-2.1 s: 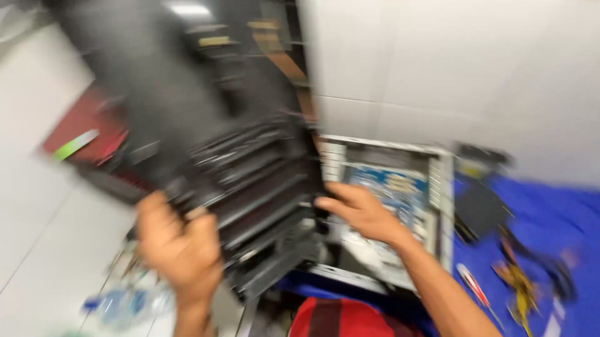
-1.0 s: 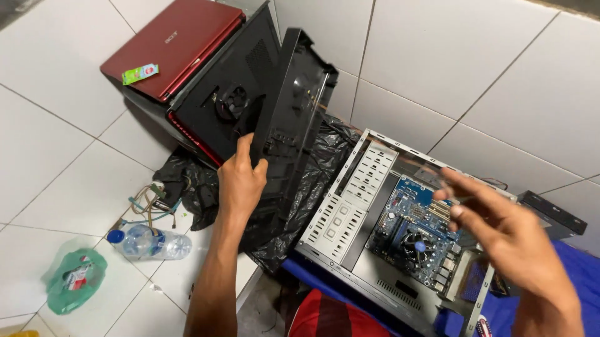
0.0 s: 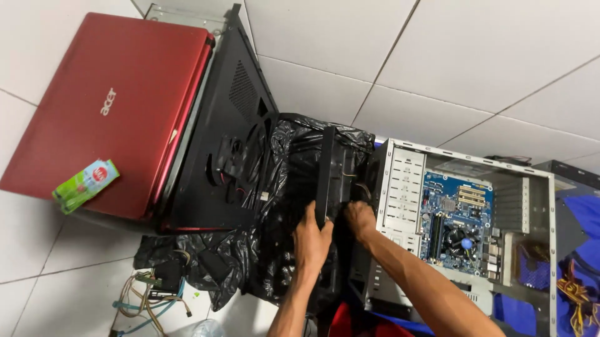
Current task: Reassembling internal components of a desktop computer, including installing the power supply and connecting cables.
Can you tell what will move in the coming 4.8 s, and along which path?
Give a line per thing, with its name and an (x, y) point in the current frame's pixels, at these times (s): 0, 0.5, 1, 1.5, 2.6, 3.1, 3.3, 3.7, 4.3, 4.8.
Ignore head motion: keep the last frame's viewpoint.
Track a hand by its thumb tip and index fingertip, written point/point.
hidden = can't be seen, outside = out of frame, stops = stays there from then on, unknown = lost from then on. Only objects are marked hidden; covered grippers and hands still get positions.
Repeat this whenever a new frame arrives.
black computer front panel: (328, 206) (337, 208) (352, 206) (354, 206) (353, 210) (365, 207) (370, 215) (369, 217) (367, 215) (371, 223)
thin front panel wires: (358, 189) (359, 197) hidden hidden (415, 222) (441, 219) stops
left hand: (329, 222)/(317, 203) (336, 227)/(326, 208) (349, 226)/(340, 207) (351, 226)/(345, 206) (355, 226)/(343, 207) (374, 220)/(356, 203) (376, 216)/(359, 198) (370, 214)/(359, 192) (365, 206)/(359, 187) (364, 193)/(363, 178)
right hand: (357, 212)/(356, 216) (361, 241)/(357, 232) (408, 222)/(403, 214) (408, 216)/(404, 215) (436, 211)/(429, 216) (478, 223)/(471, 223) (452, 225)/(443, 220) (376, 239)/(385, 223) (377, 236)/(380, 227) (380, 228)/(378, 230)

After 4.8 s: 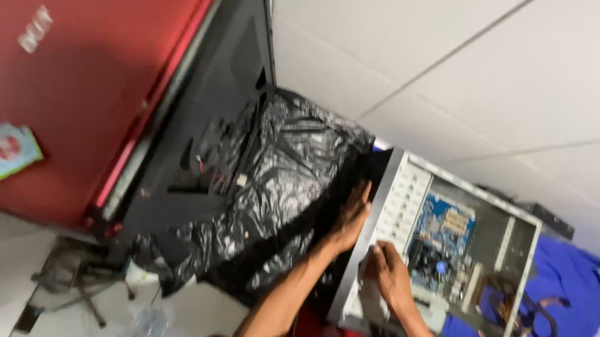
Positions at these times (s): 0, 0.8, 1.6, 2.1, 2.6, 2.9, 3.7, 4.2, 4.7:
black computer front panel: (364, 234) (353, 237) (366, 244) (366, 242) (373, 242) stops
thin front panel wires: (427, 240) (427, 240) (427, 240) (427, 240) (415, 234) (404, 228) (444, 250) (434, 254) (436, 252)
left hand: (369, 204)/(370, 184) (328, 264)/(329, 248) (334, 334)/(326, 300) (345, 307)/(338, 275) (387, 307)/(379, 285) (434, 316)/(438, 300) (502, 305)/(494, 295) (486, 298)/(478, 287) (433, 279)/(431, 267)
right hand: (376, 247)/(371, 245) (381, 300)/(376, 291) outside/(361, 334) outside (474, 278)/(468, 267) (459, 252)/(454, 248) (505, 281)/(493, 267) (484, 306)/(485, 295) (532, 315)/(522, 298)

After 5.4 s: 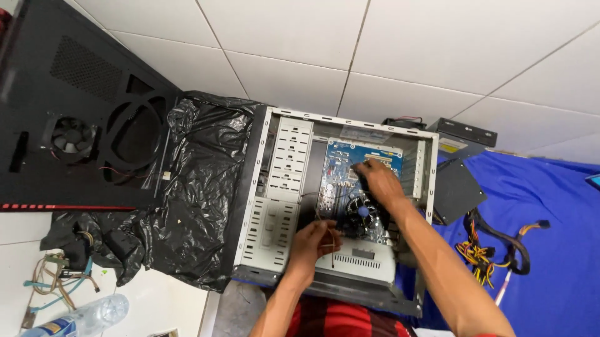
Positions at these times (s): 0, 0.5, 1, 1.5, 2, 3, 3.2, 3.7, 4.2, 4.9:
thin front panel wires: (323, 208) (334, 206) (324, 213) (322, 213) (320, 210) (324, 199) (332, 198) (336, 194) (332, 193) (331, 193)
left hand: (323, 224)/(334, 224) (330, 235)/(340, 233) (331, 237)/(339, 237) (331, 237)/(337, 238) (330, 236)/(337, 238) (335, 210)/(338, 205) (343, 210)/(347, 205) (345, 215)/(348, 205) stops
right hand: (367, 175)/(353, 168) (350, 158)/(349, 158) (339, 159)/(331, 164) (328, 155)/(327, 156) (327, 159)/(326, 157) (353, 219)/(343, 211) (350, 229)/(349, 224) (349, 177)/(349, 174) (333, 164)/(332, 160) (330, 165)/(331, 163)

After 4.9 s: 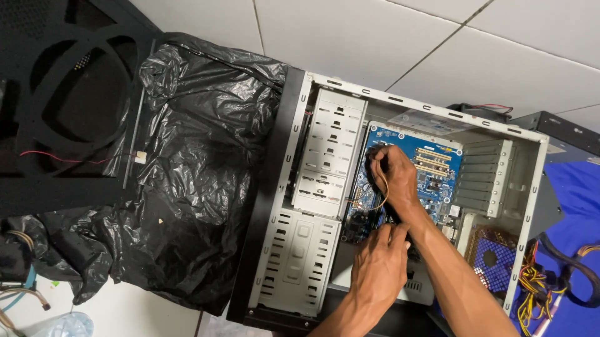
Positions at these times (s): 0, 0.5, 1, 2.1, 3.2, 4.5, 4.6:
thin front panel wires: (377, 201) (374, 194) (382, 183) (382, 183) (382, 183) hidden hidden
black power supply with cables: (547, 206) (547, 206) (547, 206) (547, 206) (507, 200) hidden hidden
red and white screwdriver: hidden hidden (555, 326) (488, 287) (510, 312) stops
left hand: (402, 245)/(405, 225) (404, 245)/(408, 229) (397, 215)/(388, 191) (352, 214)/(337, 208) (451, 283)/(438, 244) unknown
right hand: (374, 160)/(379, 158) (375, 158)/(376, 158) (448, 235)/(452, 233) (479, 300)/(487, 286) (526, 232)/(550, 219) unknown

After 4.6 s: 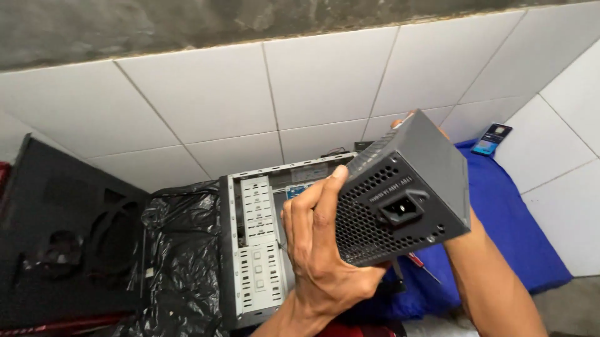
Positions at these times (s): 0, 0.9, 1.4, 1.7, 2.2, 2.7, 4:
black power supply with cables: (401, 192) (315, 230) (325, 255) (334, 272) (335, 265) (343, 268) (370, 293)
left hand: (397, 231)/(339, 170) (347, 284)/(350, 279) (323, 289)/(268, 218) (326, 297)/(288, 233) (321, 290)/(282, 248) (309, 294)/(305, 258) (340, 309)/(335, 250)
right hand: (426, 158)/(419, 154) (386, 116)/(321, 138) (345, 249)/(324, 203) (341, 274)/(313, 233) (349, 248)/(328, 215) (340, 231)/(322, 204) (273, 236)/(264, 242)

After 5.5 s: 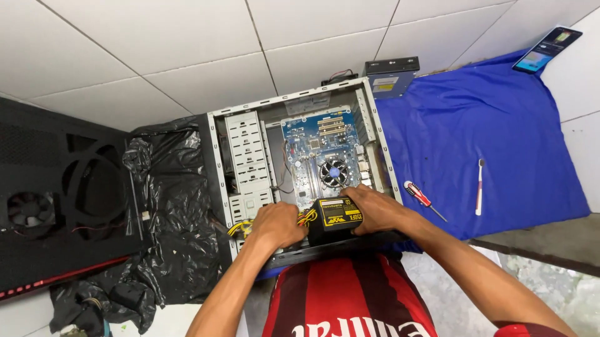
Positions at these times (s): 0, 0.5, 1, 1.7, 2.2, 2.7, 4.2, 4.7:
black power supply with cables: (336, 218) (340, 220) (371, 227) (370, 222) stops
left hand: (302, 232)/(290, 229) (318, 229)/(308, 225) (339, 223)/(335, 225) (271, 258)/(270, 258) (222, 237)/(199, 238) (287, 246)/(275, 224) (229, 207)/(230, 197) (232, 204)/(230, 195)
right hand: (355, 234)/(343, 195) (364, 232)/(346, 203) (374, 213)/(371, 209) (264, 228)/(260, 195) (300, 190)/(297, 192) (279, 207)/(277, 202) (310, 177)/(299, 168) (294, 175)/(296, 168)

